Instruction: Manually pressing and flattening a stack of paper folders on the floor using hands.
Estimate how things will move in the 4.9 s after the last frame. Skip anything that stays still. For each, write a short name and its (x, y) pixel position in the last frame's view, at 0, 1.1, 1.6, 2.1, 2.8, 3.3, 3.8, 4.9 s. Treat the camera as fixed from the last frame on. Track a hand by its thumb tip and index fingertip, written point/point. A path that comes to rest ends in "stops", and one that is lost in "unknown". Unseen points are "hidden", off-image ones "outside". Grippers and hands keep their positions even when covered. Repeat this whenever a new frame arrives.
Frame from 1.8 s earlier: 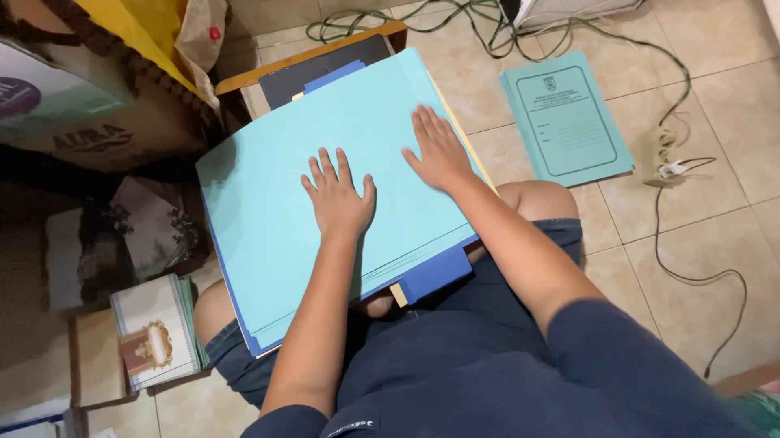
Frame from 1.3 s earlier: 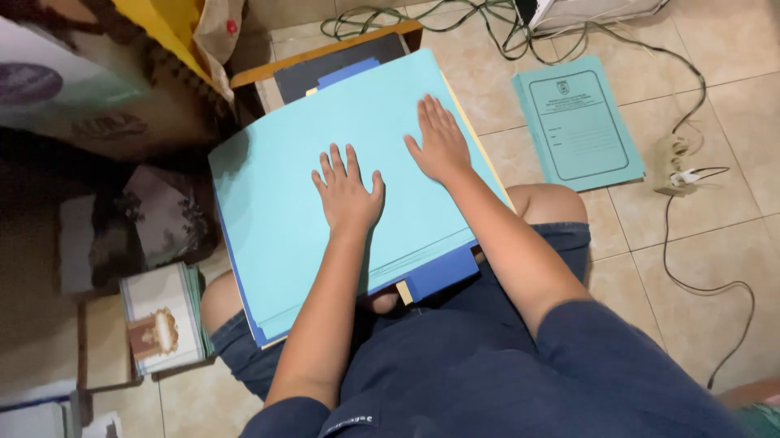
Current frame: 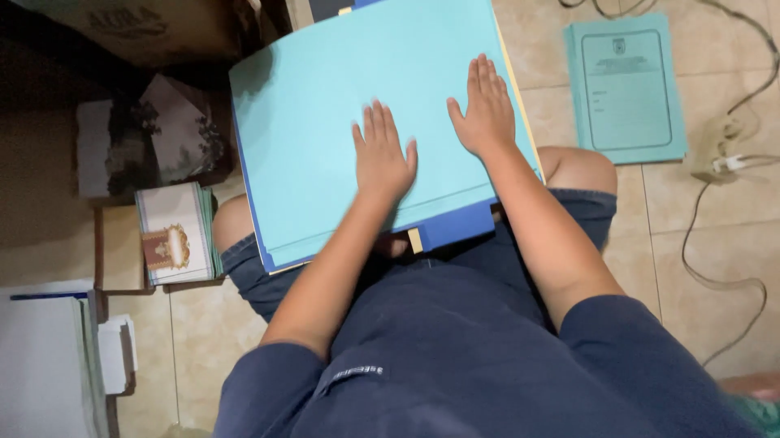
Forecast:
left hand: (412, 142)/(382, 110) (393, 149)/(378, 116) (380, 95)/(358, 66) (377, 100)/(355, 71) (377, 102)/(358, 72) (378, 101)/(362, 73) stops
right hand: (453, 100)/(478, 62) (454, 106)/(479, 69) (455, 111)/(481, 73) (474, 144)/(488, 105) (456, 80)/(474, 40) (449, 92)/(470, 54) (445, 70)/(475, 44) (449, 82)/(478, 56)

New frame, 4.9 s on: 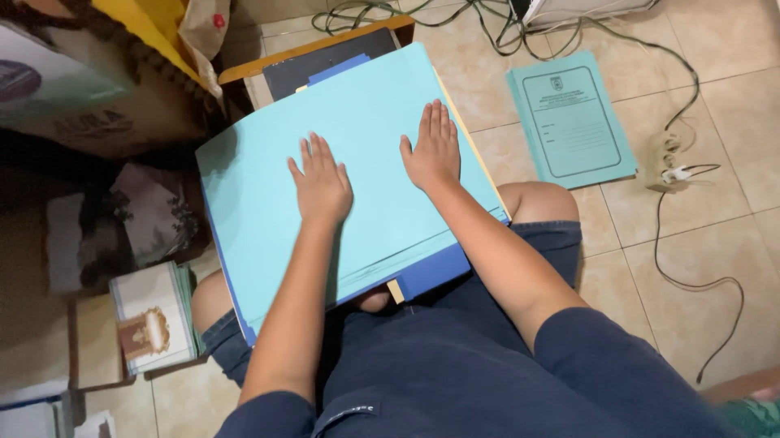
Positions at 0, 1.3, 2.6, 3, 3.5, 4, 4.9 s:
left hand: (341, 165)/(321, 141) (345, 179)/(329, 155) (343, 183)/(329, 158) (346, 180)/(331, 155) (349, 183)/(332, 157) (349, 186)/(333, 160) (349, 191)/(331, 161)
right hand: (405, 137)/(429, 109) (560, 311)/(563, 303) (554, 303)/(556, 304) (608, 195)/(610, 194) (543, 163)/(575, 144) (547, 166)/(566, 154) (550, 171)/(562, 155)

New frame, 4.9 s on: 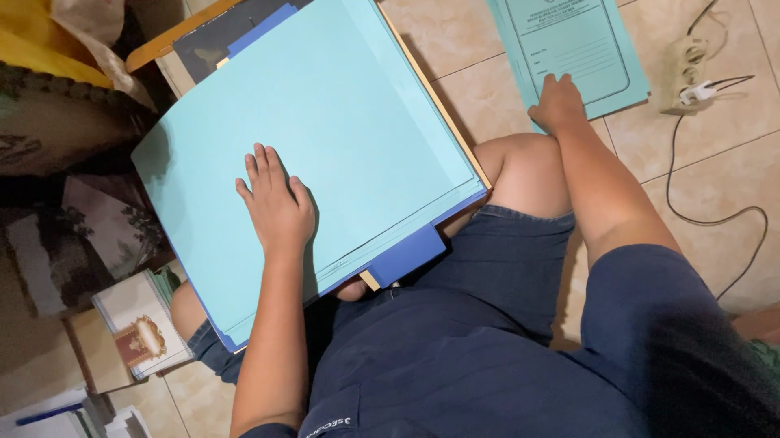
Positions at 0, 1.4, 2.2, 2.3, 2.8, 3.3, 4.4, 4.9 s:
teal paper folder with printed cover: (570, 46) (381, 114) (356, 116) (345, 120) (328, 134) (337, 123) (305, 150) (281, 174)
left hand: (293, 183)/(266, 150) (299, 180)/(273, 153) (295, 164)/(268, 139) (299, 163)/(271, 138) (298, 166)/(275, 139) (300, 166)/(274, 140) (293, 167)/(278, 142) (209, 224)/(180, 203)
right hand: (537, 109)/(551, 87) (412, 201)/(407, 186) (465, 138)/(460, 113) (449, 143)/(446, 112) (426, 156)/(420, 123) (431, 148)/(432, 117) (320, 213)/(305, 169) (317, 218)/(309, 156)

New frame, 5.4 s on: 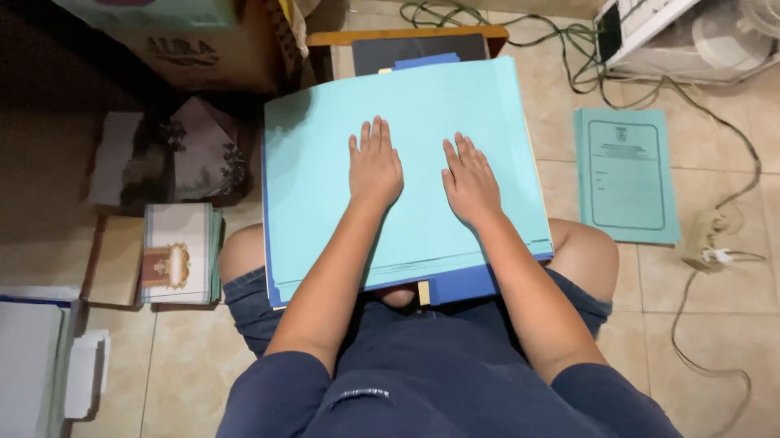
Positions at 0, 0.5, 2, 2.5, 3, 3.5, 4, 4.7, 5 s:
teal paper folder with printed cover: (405, 168) (405, 168) (405, 168) (405, 168) (405, 168) (404, 158) (389, 162) (395, 163) (395, 163)
left hand: (392, 151)/(384, 125) (391, 100)/(373, 73) (405, 162)/(393, 133) (417, 143)/(405, 114) (412, 151)/(405, 125) (415, 150)/(408, 124) (428, 162)/(408, 130) (427, 160)/(405, 126) (423, 159)/(400, 125)
right hand: (446, 171)/(446, 143) (450, 164)/(453, 135) (445, 160)/(448, 132) (443, 161)/(447, 131) (496, 192)/(492, 161) (537, 213)/(527, 181) (470, 125)/(488, 95) (475, 146)/(487, 114) (462, 75)/(477, 48)

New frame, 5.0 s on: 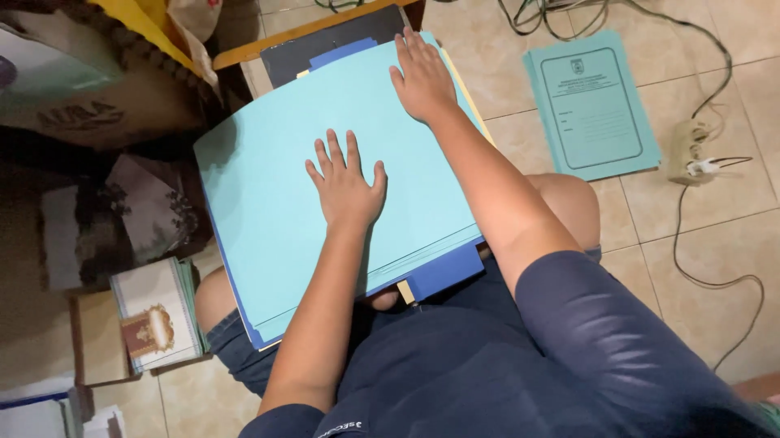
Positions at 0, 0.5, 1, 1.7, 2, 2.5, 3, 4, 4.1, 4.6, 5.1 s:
left hand: (378, 165)/(346, 137) (378, 163)/(345, 139) (379, 163)/(347, 139) (378, 163)/(342, 142) (378, 162)/(342, 139) (377, 161)/(342, 140) (377, 161)/(342, 139) (355, 128)/(315, 109) (340, 108)/(304, 92) (386, 196)/(354, 166) (337, 111)/(313, 89)
right hand: (394, 67)/(401, 35) (451, 182)/(463, 148) (397, 81)/(406, 49) (449, 197)/(462, 161) (405, 112)/(418, 77) (428, 143)/(443, 111) (416, 125)/(432, 88) (420, 149)/(439, 114) stops

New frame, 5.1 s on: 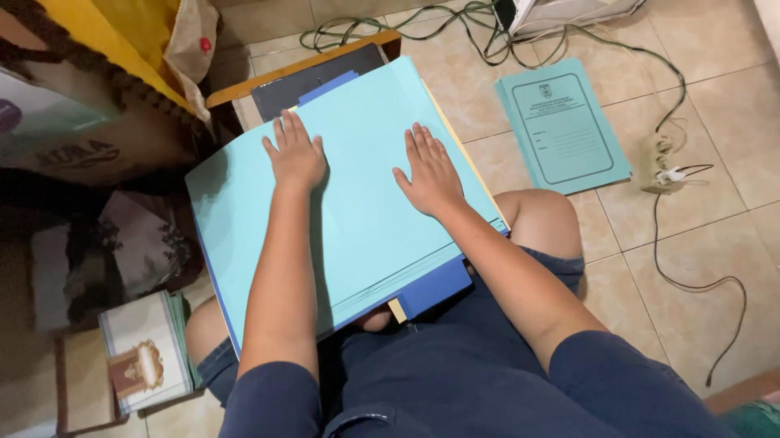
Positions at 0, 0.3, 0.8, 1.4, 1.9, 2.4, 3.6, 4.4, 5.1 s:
left hand: (317, 137)/(294, 118) (329, 156)/(305, 134) (317, 186)/(304, 158) (317, 185)/(307, 160) (320, 189)/(309, 160) (317, 186)/(309, 158) (310, 120)/(287, 103) (300, 187)/(276, 164) (325, 188)/(309, 165)
right hand: (395, 169)/(409, 134) (395, 169)/(410, 136) (359, 247)/(355, 201) (377, 117)/(392, 85) (416, 183)/(429, 149) (383, 126)/(400, 94) (393, 162)/(413, 130) (339, 231)/(323, 193) (392, 138)/(400, 109)

